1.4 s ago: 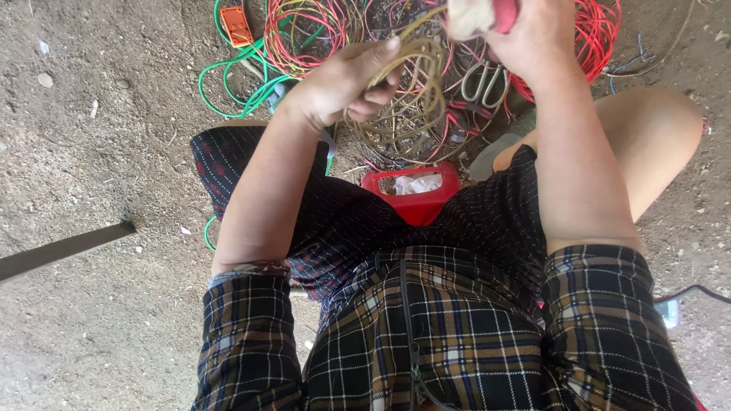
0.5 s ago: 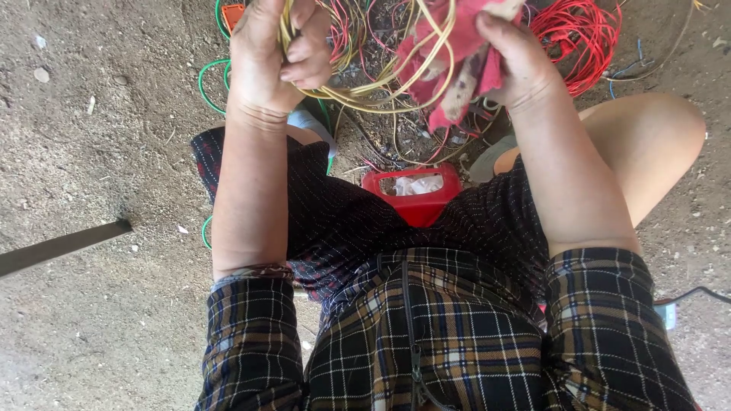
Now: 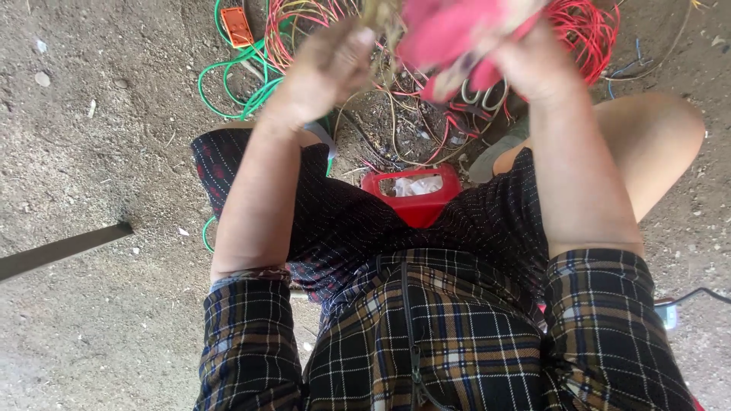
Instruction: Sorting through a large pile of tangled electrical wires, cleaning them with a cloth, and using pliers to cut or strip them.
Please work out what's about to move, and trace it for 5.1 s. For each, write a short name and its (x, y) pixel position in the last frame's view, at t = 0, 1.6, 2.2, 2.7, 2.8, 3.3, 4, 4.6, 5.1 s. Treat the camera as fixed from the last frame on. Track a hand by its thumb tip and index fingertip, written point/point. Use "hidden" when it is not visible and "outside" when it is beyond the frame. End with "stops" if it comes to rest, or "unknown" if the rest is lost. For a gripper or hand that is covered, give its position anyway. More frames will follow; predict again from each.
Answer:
coil of yellow wire: (383, 34) (431, 47) (408, 54) (359, 32) (373, 35) (362, 71) (367, 51) (365, 41) (381, 50)
pink and cream cloth: (459, 40) (482, 40) (455, 29) (478, 28) (456, 39) (414, 84) (428, 65) (427, 56) (385, 101)
left hand: (369, 35)/(388, 38) (469, 122)/(443, 73) (458, 125)/(434, 107) (402, 54)/(401, 72) (412, 60)/(414, 70) (414, 96)/(417, 111) (404, 111)/(408, 121) (410, 100)/(412, 92) (356, 8)/(376, 15)
right hand: (472, 33)/(465, 21) outside (441, 25)/(456, 16) (462, 33)/(455, 30) (441, 55)/(427, 41) (406, 70)/(408, 58) (402, 72)/(402, 73) (403, 48)/(422, 59) (370, 111)/(371, 104)

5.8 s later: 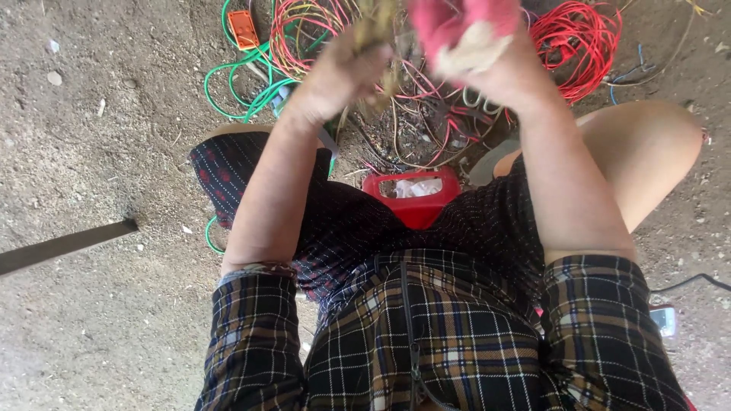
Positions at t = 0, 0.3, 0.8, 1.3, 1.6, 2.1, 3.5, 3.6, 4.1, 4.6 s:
coil of yellow wire: (375, 51) (403, 113) (402, 116) (383, 81) (392, 95) (394, 100) (378, 68) (379, 63) (377, 57) (383, 51)
pink and cream cloth: (464, 37) (449, 108) (414, 80) (461, 43) (437, 84) (419, 71) (419, 64) (418, 69) (426, 54) (433, 48)
left hand: (390, 52)/(397, 45) (402, 134)/(388, 141) (406, 91)/(392, 105) (378, 57)/(369, 76) (394, 76)/(385, 89) (396, 74)/(403, 93) (343, 12)/(360, 32) (346, 20)/(362, 23) (358, 9)/(362, 21) (379, 22)/(386, 57)
right hand: (434, 16)/(431, 23) (427, 139)/(391, 84) (396, 71)/(411, 65) (434, 71)/(427, 27) (423, 111)/(414, 51) (404, 62)/(415, 24) (419, 62)/(420, 39) (418, 60)/(416, 50) (430, 48)/(420, 61) (444, 24)/(425, 16)

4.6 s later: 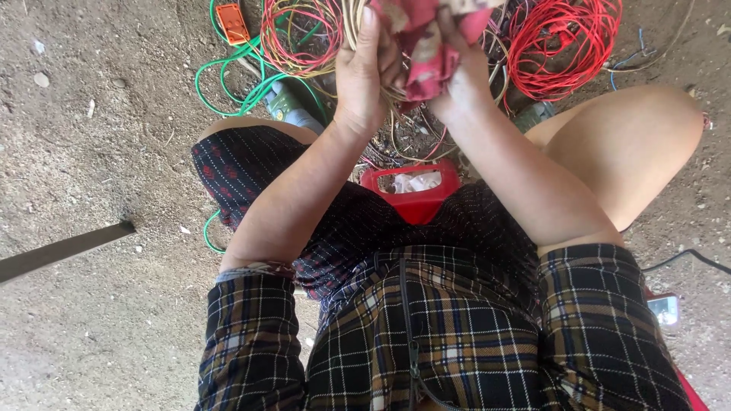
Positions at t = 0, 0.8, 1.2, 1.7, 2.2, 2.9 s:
coil of yellow wire: (375, 46) (397, 52) (370, 71) (390, 87) (366, 75) (361, 60)
pink and cream cloth: (427, 40) (431, 47) (435, 45) (411, 52) (413, 83) (414, 83)
left hand: (369, 15)/(378, 51) (407, 46)/(394, 83) (394, 62)/(374, 82) (379, 53)/(383, 53) (371, 36)/(365, 41) (335, 3)/outside
right hand: (439, 14)/(418, 6) (446, 10)/(417, 16) (416, 55)/(422, 8) (407, 30)/(418, 21) (396, 92)/(388, 75) (411, 73)/(401, 34)

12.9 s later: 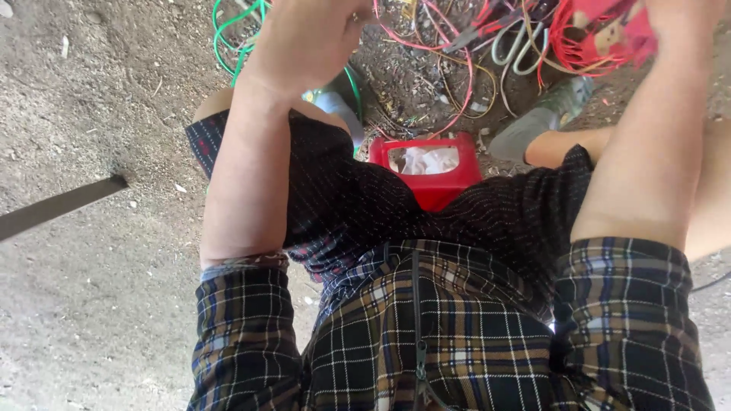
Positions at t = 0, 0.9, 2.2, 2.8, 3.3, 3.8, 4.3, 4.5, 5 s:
pink and cream cloth: (614, 29) (613, 9) stops
red-handled pliers: (484, 27) outside (455, 174) hidden hidden (583, 253) hidden hidden (553, 230)
tan wire strand: hidden (444, 21) (420, 8) (447, 66) (475, 48) (461, 58) (463, 54) (462, 52) (471, 48)
left hand: (349, 26)/(363, 23) (374, 106)/(394, 93) outside/(360, 24) (404, 74)/(409, 88) (446, 63)/(456, 68) (440, 83)/(444, 90) (426, 71)/(424, 76) (416, 64)/(410, 73) (433, 74)/(426, 83)
right hand: (615, 2)/outside (479, 43)/(470, 10) (420, 124)/(402, 110) (449, 121)/(447, 98) (461, 111)/(460, 85) (467, 91)/(511, 38) (459, 107)/(453, 93) (465, 100)/(470, 78) (469, 95)/(490, 56)

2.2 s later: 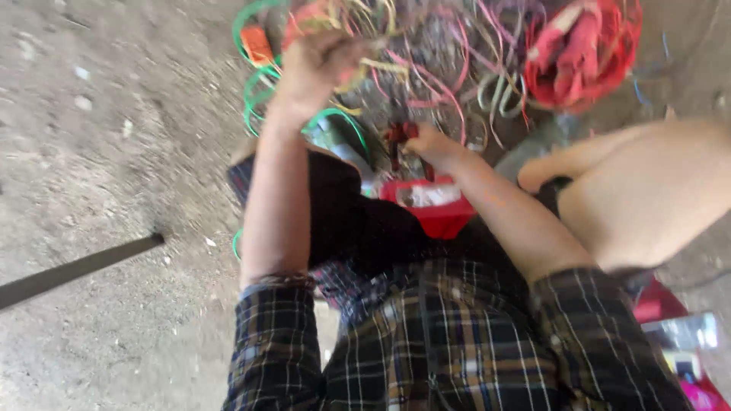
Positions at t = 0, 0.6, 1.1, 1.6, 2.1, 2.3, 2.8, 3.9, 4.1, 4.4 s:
red-handled pliers: (402, 135) (414, 182) (465, 123) (444, 121) (443, 157) (447, 144) (449, 136) (429, 141) (434, 147) (436, 131)
tan wire strand: (386, 59) (410, 93) (431, 82) (423, 91) (423, 88) (423, 87) (431, 85) (431, 76) (432, 76) (422, 85)
left hand: (358, 52)/(344, 74) (378, 102)/(384, 113) (412, 95)/(419, 98) (410, 111)/(414, 117) (398, 103)/(397, 107) (390, 99)/(387, 107) (405, 107)/(402, 115) (399, 104)/(390, 117) stops
right hand: (405, 153)/(390, 144) (422, 139)/(417, 122) (432, 133)/(429, 114) (437, 120)/(460, 75) (430, 130)/(423, 120) (435, 125)/(436, 108) (439, 123)/(451, 93) (434, 131)/(448, 87) (430, 131)/(436, 99) (437, 122)/(455, 80)

